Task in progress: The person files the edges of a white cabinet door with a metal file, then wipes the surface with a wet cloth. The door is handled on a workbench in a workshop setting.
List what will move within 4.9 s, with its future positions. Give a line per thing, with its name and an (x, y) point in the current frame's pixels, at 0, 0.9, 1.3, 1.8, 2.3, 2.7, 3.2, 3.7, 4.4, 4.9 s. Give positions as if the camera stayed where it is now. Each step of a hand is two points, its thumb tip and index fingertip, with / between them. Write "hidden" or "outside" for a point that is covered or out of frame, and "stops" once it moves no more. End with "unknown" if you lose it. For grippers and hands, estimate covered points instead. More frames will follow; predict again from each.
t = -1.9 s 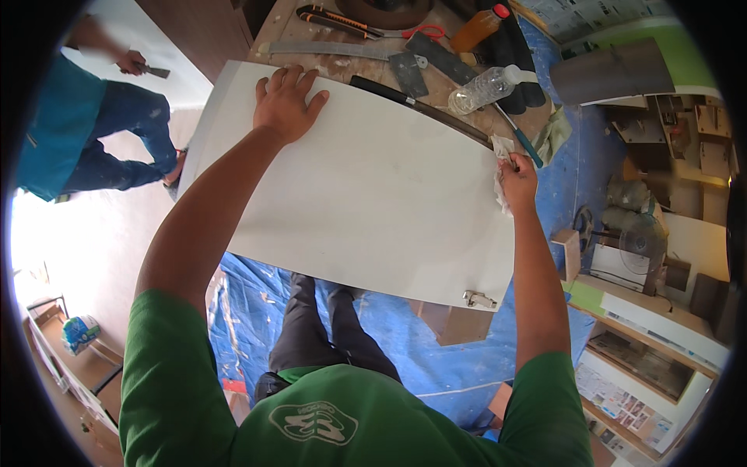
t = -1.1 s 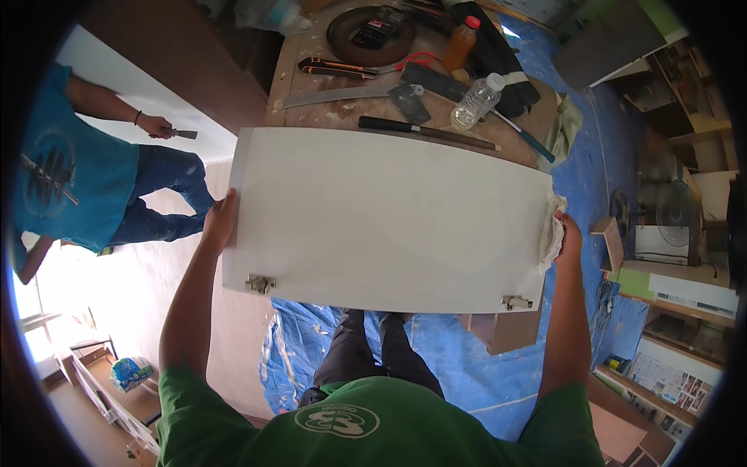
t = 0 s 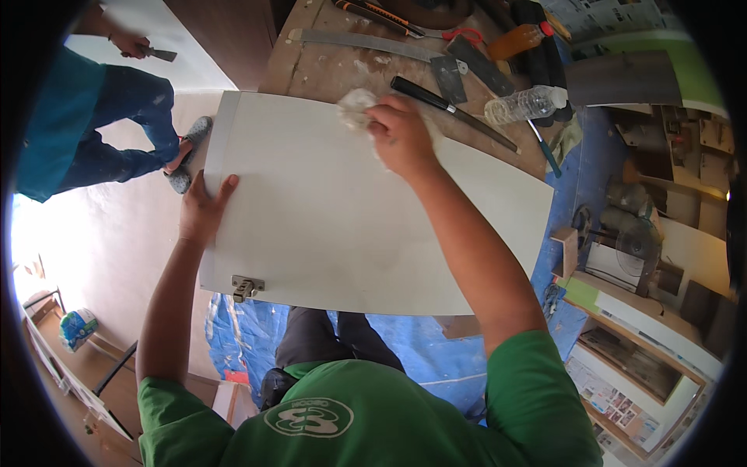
white cabinet door with hinges: (373, 212) (355, 205) (354, 204) (351, 202) (348, 202) (331, 202) (324, 208) (341, 211) (340, 207) (336, 206)
crumpled white cloth: (376, 121) (431, 129) (508, 178) (311, 114) (449, 141) (349, 148) (298, 132) (298, 144) (359, 208) (373, 162)
right hand: (375, 125)/(370, 115) (433, 136)/(434, 123) (510, 189)/(513, 172) (303, 128)/(291, 106) (444, 156)/(441, 132) (349, 172)/(334, 142) (299, 149)/(277, 125) (280, 163)/(272, 127) (351, 238)/(335, 205) (370, 188)/(354, 152)

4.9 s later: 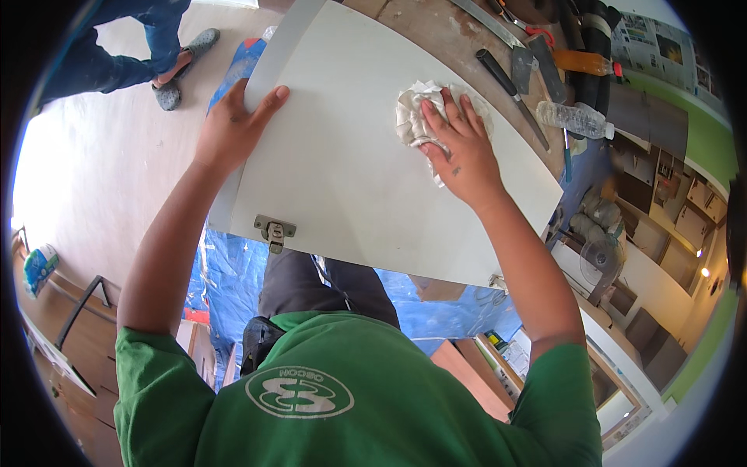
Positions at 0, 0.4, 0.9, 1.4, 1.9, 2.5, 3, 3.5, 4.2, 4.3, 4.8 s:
white cabinet door with hinges: (391, 155) (387, 154) (386, 153) (388, 153) (389, 153) (388, 152) (388, 153) (388, 153) (383, 149) (384, 149) (376, 153)
crumpled white cloth: (438, 121) (440, 115) (440, 115) (442, 116) (442, 115) (440, 114) (441, 116) (442, 116) (408, 159) (407, 114) (428, 119)
right hand: (425, 145)/(422, 105) (428, 143)/(425, 97) (430, 141)/(424, 96) (431, 141)/(426, 96) (431, 140)/(424, 97) (432, 139)/(424, 97) (433, 138)/(426, 95) (432, 141)/(426, 95) (387, 188)/(385, 148) (386, 135)/(386, 97) (427, 135)/(421, 97)

